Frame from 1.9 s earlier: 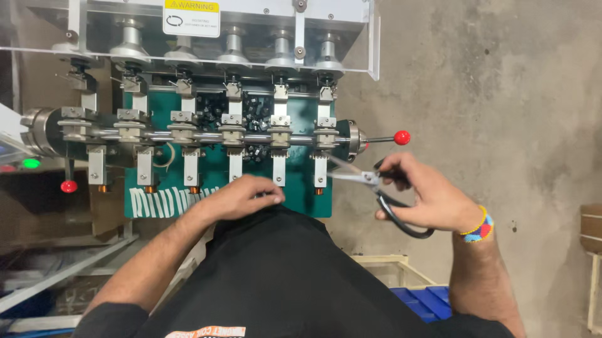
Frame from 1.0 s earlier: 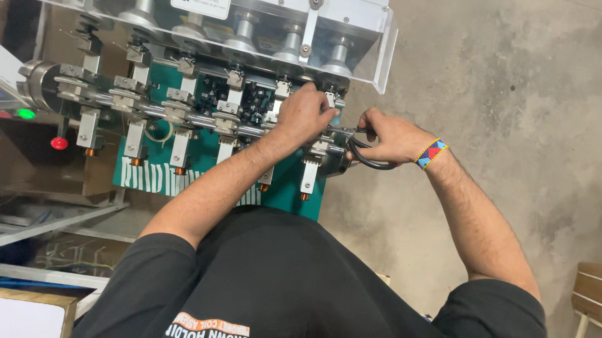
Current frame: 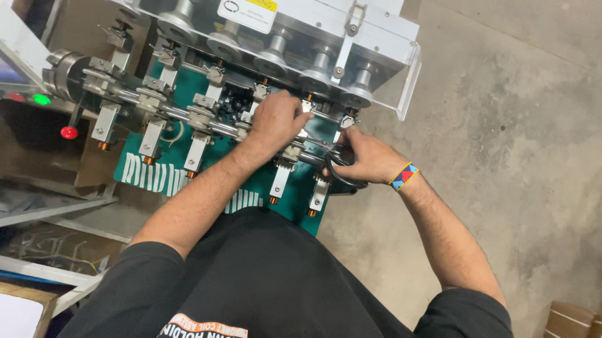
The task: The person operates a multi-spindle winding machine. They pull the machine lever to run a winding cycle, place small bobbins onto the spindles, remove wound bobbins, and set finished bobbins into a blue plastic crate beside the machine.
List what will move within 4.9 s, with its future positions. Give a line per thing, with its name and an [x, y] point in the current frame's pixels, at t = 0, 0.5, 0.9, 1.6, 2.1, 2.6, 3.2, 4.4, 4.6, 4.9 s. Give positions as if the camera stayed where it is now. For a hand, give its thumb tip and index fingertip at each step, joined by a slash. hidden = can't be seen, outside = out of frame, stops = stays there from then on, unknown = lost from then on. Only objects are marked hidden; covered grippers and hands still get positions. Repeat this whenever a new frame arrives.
black-handled scissors: [333, 153] [341, 157] [312, 139] [312, 137] [267, 121] [241, 114] [227, 120] [204, 99] [191, 99] [189, 101]
left hand: [311, 117]/[297, 116] [304, 115]/[295, 114] [271, 92]/[258, 91] [243, 87]/[233, 85] [224, 81]/[215, 81] [162, 54]/[153, 55] [147, 50]/[140, 51] [83, 21]/[79, 25] [100, 33]/[93, 35] [109, 43]/[103, 44]
right hand: [330, 174]/[346, 145] [338, 169]/[349, 146] [297, 153]/[316, 123] [281, 148]/[296, 118] [230, 127]/[242, 97] [176, 120]/[201, 85] [151, 108]/[168, 83] [108, 100]/[145, 64] [93, 95]/[131, 61] [113, 90]/[123, 62]

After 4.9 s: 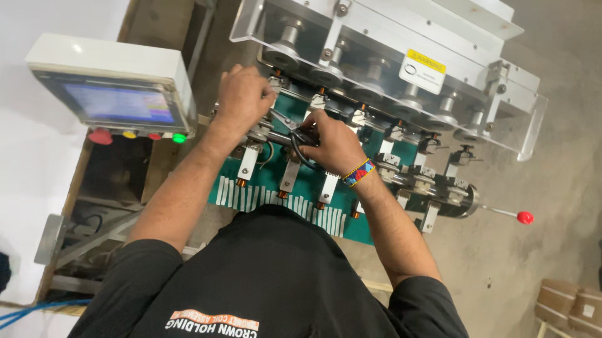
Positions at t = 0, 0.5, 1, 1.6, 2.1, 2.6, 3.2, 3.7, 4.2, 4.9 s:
black-handled scissors: [297, 132] [339, 237] [352, 210] [367, 180] stops
copper-wound black bobbin: [419, 234] [419, 234] [419, 234] [419, 236] [418, 239] [406, 244] [314, 254] [318, 263] [350, 241] [334, 260]
left hand: [274, 96]/[267, 96] [259, 95]/[255, 92] [361, 184]/[359, 175] [458, 246]/[455, 243] [401, 261]/[401, 259] [383, 275]/[386, 266] [307, 260]/[318, 246] [313, 266]/[325, 252] [345, 246]/[344, 232] [331, 265]/[326, 243]
right hand: [298, 149]/[307, 122] [345, 238]/[352, 231] [396, 186]/[405, 178] [389, 271]/[387, 265] [426, 243]/[410, 238] [412, 238]/[400, 244] [324, 246]/[313, 268] [337, 254]/[335, 254] [337, 258]/[328, 264] [355, 236]/[357, 224]

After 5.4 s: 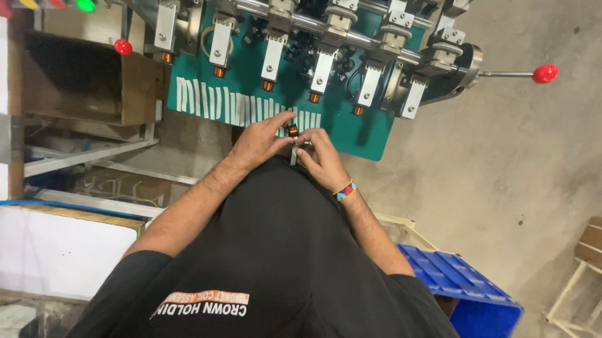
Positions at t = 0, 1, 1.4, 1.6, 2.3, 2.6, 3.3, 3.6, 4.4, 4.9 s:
copper-wound black bobbin: [293, 130] [275, 134] [298, 135] [311, 140] [355, 134] [358, 135] [349, 127] stops
copper-wound black bobbin: [358, 111] [358, 111] [358, 111] [358, 111] [358, 111] [358, 111] [298, 140] [277, 103] [302, 116] [283, 131]
white tape strip: [294, 154] [283, 139] [297, 133] [310, 135] [353, 133] [356, 134] [348, 128] stops
left hand: [292, 140]/[293, 111] [265, 136]/[277, 132] [285, 139]/[299, 107] [300, 142]/[314, 109] [385, 102]/[384, 94] [348, 139]/[352, 134] [288, 147]/[300, 132] [273, 109]/[279, 95] [295, 125]/[296, 111] [284, 138]/[278, 126]
right hand: [299, 151]/[299, 141] [280, 136]/[281, 131] [312, 134]/[309, 124] [311, 150]/[317, 132] [348, 137]/[356, 127] [361, 140]/[361, 135] [307, 129]/[300, 152] [293, 122]/[279, 137] [279, 141]/[273, 153] [318, 115]/[321, 104]

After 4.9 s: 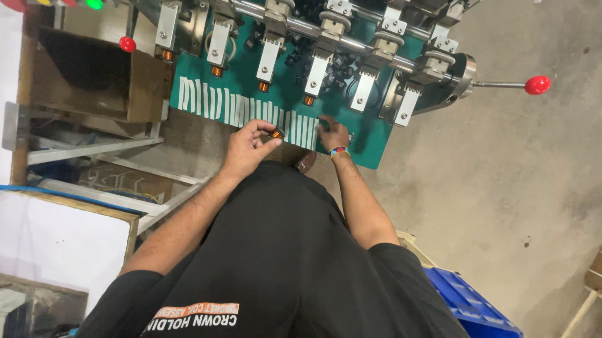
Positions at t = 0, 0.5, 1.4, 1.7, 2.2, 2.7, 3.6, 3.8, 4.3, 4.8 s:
copper-wound black bobbin: [277, 134] [283, 129] [276, 117] [275, 126] [290, 142] [342, 158] [344, 134] stops
copper-wound black bobbin: [309, 100] [309, 100] [309, 100] [309, 100] [309, 100] [309, 100] [309, 98] [298, 113] [276, 134] [290, 141]
white tape strip: [315, 133] [290, 154] [281, 126] [276, 127] [291, 142] [340, 157] [343, 137] stops
left hand: [277, 142]/[272, 129] [284, 139]/[285, 115] [267, 118]/[276, 112] [264, 124]/[279, 125] [287, 153]/[302, 117] [313, 122]/[309, 107] [286, 122]/[289, 122] [263, 132]/[272, 117] [262, 134]/[277, 124] [281, 146]/[296, 121]
right hand: [315, 122]/[318, 112] [295, 147]/[297, 139] [283, 135]/[284, 134] [282, 129]/[284, 125] [300, 138]/[302, 136] [338, 153]/[342, 148] [311, 93]/[296, 96] [306, 106]/[294, 119] [292, 125]/[279, 155] [307, 129]/[307, 133]

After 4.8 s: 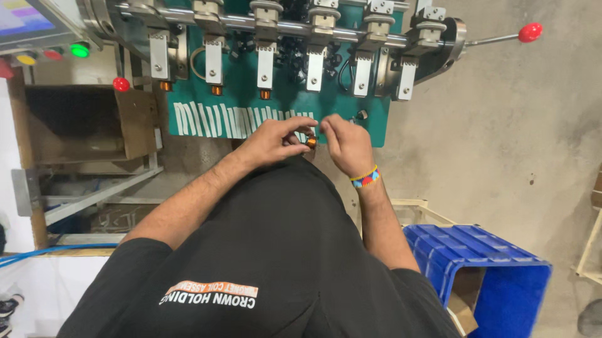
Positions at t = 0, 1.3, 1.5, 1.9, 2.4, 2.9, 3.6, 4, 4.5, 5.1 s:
copper-wound black bobbin: [310, 141] [282, 127] [286, 127] [289, 119] [307, 129] [320, 134] [309, 139] [331, 119] [339, 117] [339, 117]
copper-wound black bobbin: [265, 94] [265, 94] [265, 94] [265, 94] [265, 94] [265, 94] [265, 94] [265, 94] [265, 94] [290, 132]
white tape strip: hidden [296, 148] [294, 144] [297, 135] [304, 131] [320, 133] [309, 139] [323, 130] [340, 118] [340, 118]
left hand: [303, 147]/[312, 121] [283, 138]/[279, 115] [285, 138]/[288, 110] [285, 131]/[288, 111] [295, 129]/[303, 126] [320, 147]/[325, 110] [304, 132]/[294, 113] [289, 76]/[291, 69] [264, 119]/[268, 120] [287, 144]/[295, 127]
right hand: [326, 125]/[326, 130] [295, 140]/[296, 135] [289, 132]/[290, 122] [297, 144]/[294, 149] [317, 129]/[317, 126] [329, 131]/[326, 125] [312, 143]/[312, 132] [319, 123]/[325, 110] [275, 97]/[268, 91] [299, 124]/[297, 141]

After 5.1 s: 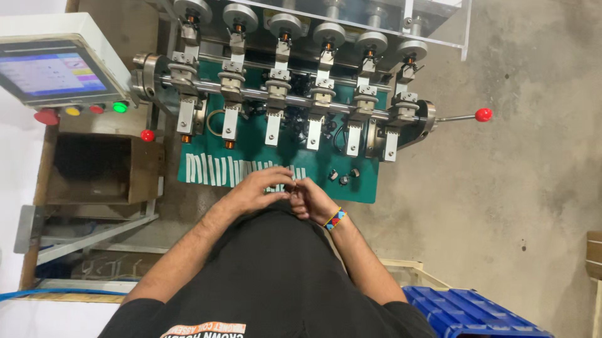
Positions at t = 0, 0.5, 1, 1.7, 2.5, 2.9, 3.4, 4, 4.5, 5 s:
copper-wound black bobbin: [290, 187] [313, 168] [304, 177] [288, 190] [290, 168] [277, 184] [277, 182] [281, 182] [273, 178] [296, 187]
white tape strip: [304, 174] [304, 174] [304, 174] [304, 174] [304, 174] [304, 174] [295, 195] [284, 194] [280, 186] [296, 187]
left hand: [286, 197]/[294, 183] [313, 175]/[310, 159] [304, 185]/[303, 170] [281, 196]/[287, 183] [289, 173]/[285, 164] [277, 191]/[270, 181] [277, 193]/[271, 169] [277, 190]/[281, 175] [271, 181]/[275, 168] [283, 188]/[288, 181]
right hand: [298, 180]/[294, 196] [329, 193]/[323, 199] [321, 181]/[317, 192] [309, 164]/[308, 172] [289, 197]/[284, 200] [303, 171]/[303, 162] [294, 192]/[295, 188] [284, 202]/[285, 200] [291, 201]/[292, 198] [311, 197]/[314, 195]

